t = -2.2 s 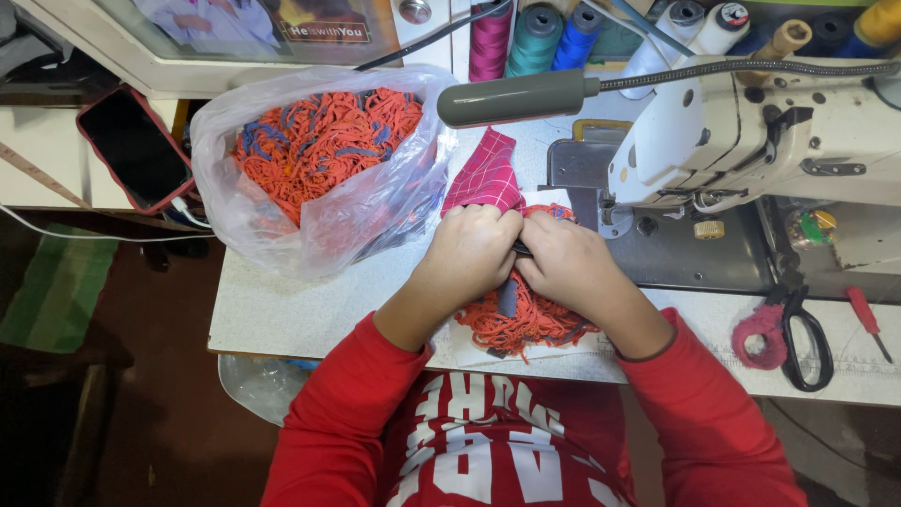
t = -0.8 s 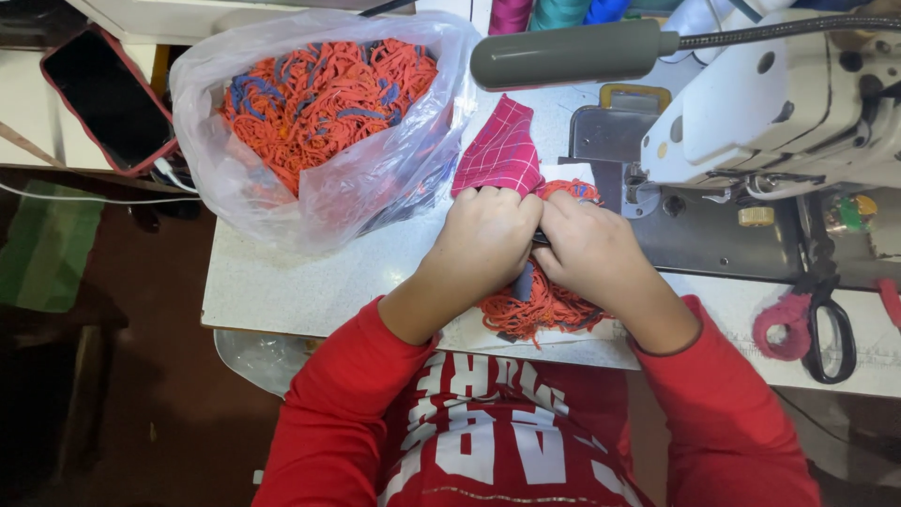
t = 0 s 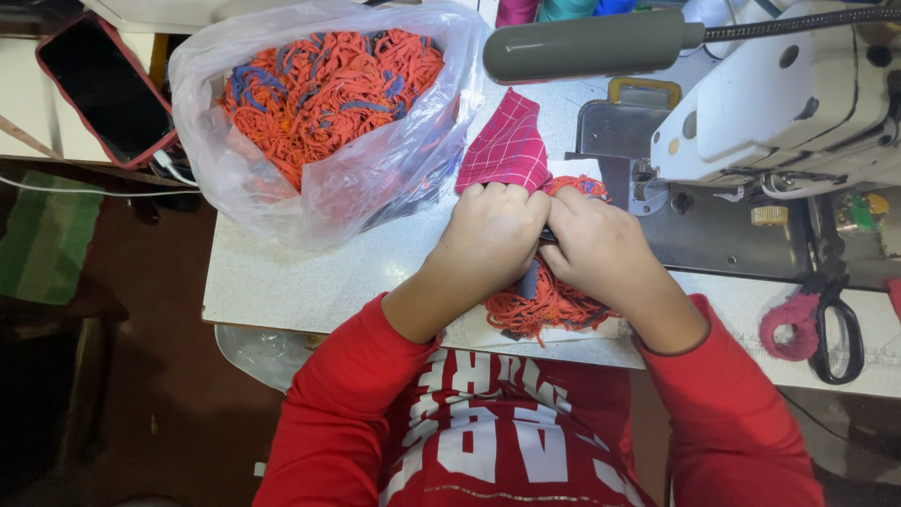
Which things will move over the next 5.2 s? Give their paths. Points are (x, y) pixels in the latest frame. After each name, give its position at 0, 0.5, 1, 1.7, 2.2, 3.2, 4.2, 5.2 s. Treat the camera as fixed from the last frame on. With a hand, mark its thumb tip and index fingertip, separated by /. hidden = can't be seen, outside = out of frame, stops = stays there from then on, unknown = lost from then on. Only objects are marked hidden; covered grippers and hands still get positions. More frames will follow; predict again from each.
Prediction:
pink checked fabric piece: (504, 151) (504, 149) (505, 148) (511, 136) (516, 139) (524, 139) (529, 140) (535, 140)
small black thread snips: (546, 237) (548, 235) (549, 235) (548, 223) (552, 213) (603, 176) (598, 188) (573, 208)
left hand: (529, 229)/(531, 217) (529, 227)/(530, 217) (528, 226)/(531, 219) (536, 223)/(535, 205) (541, 212)/(537, 204) (562, 198)/(554, 201) (560, 198)/(561, 200) (545, 182)/(545, 180)
right hand: (550, 242)/(549, 216) (550, 241)/(549, 217) (550, 240)/(556, 224) (554, 236)/(555, 212) (557, 226)/(555, 213) (571, 181)/(571, 197) (576, 188)/(572, 204) (581, 212)/(547, 210)

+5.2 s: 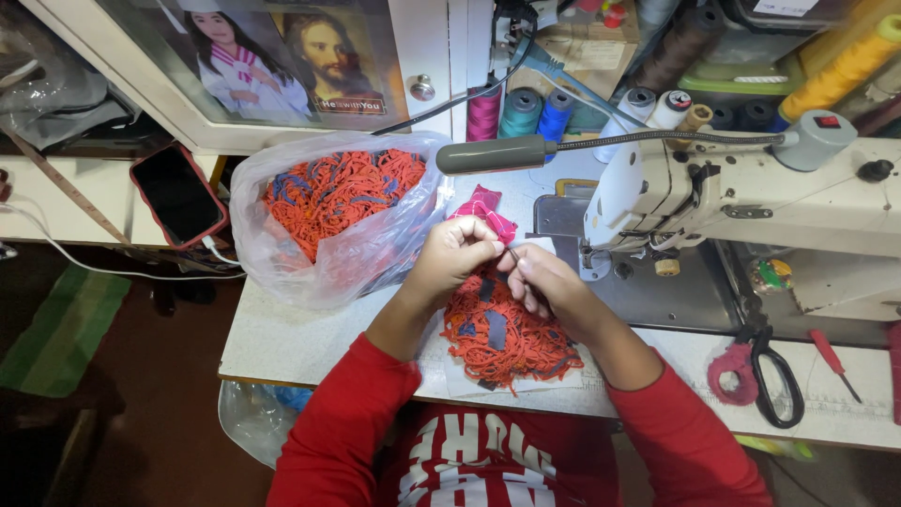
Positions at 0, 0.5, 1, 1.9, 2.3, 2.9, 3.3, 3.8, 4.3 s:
small black thread snips: (518, 262) (518, 261) (518, 262) (535, 245) (531, 247) (523, 250) (507, 267) (510, 253) (509, 258)
left hand: (498, 245)/(498, 244) (500, 246)/(500, 244) (512, 256)/(511, 258) (513, 262)/(513, 266) (511, 260)/(513, 265) (500, 249)/(500, 249) (499, 246)/(499, 246) (497, 250)/(496, 251) (497, 253)/(493, 257)
right hand: (522, 263)/(500, 265) (524, 259)/(502, 268) (520, 254)/(507, 284) (524, 249)/(522, 260) (526, 248)/(525, 257) (516, 260)/(522, 244) (502, 271)/(503, 258) (508, 259)/(496, 249) (512, 257)/(509, 289)

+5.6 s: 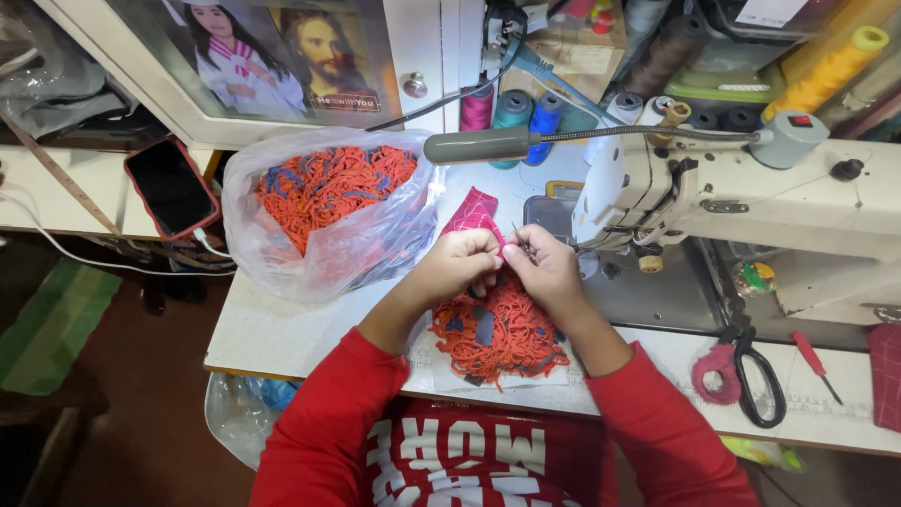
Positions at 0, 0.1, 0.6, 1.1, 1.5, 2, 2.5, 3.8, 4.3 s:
small black thread snips: (520, 241) (525, 240) (523, 244) (523, 241) (501, 250) (504, 249) stops
left hand: (498, 260)/(498, 269) (497, 261)/(496, 269) (493, 250)/(494, 254) (491, 251)/(496, 257) (486, 240)/(490, 242) stops
right hand: (507, 245)/(506, 244) (511, 244)/(510, 248) (510, 247)/(509, 252) (513, 244)/(513, 251) (511, 253)/(495, 252) (511, 250)/(493, 248) (510, 249)/(494, 258) stops

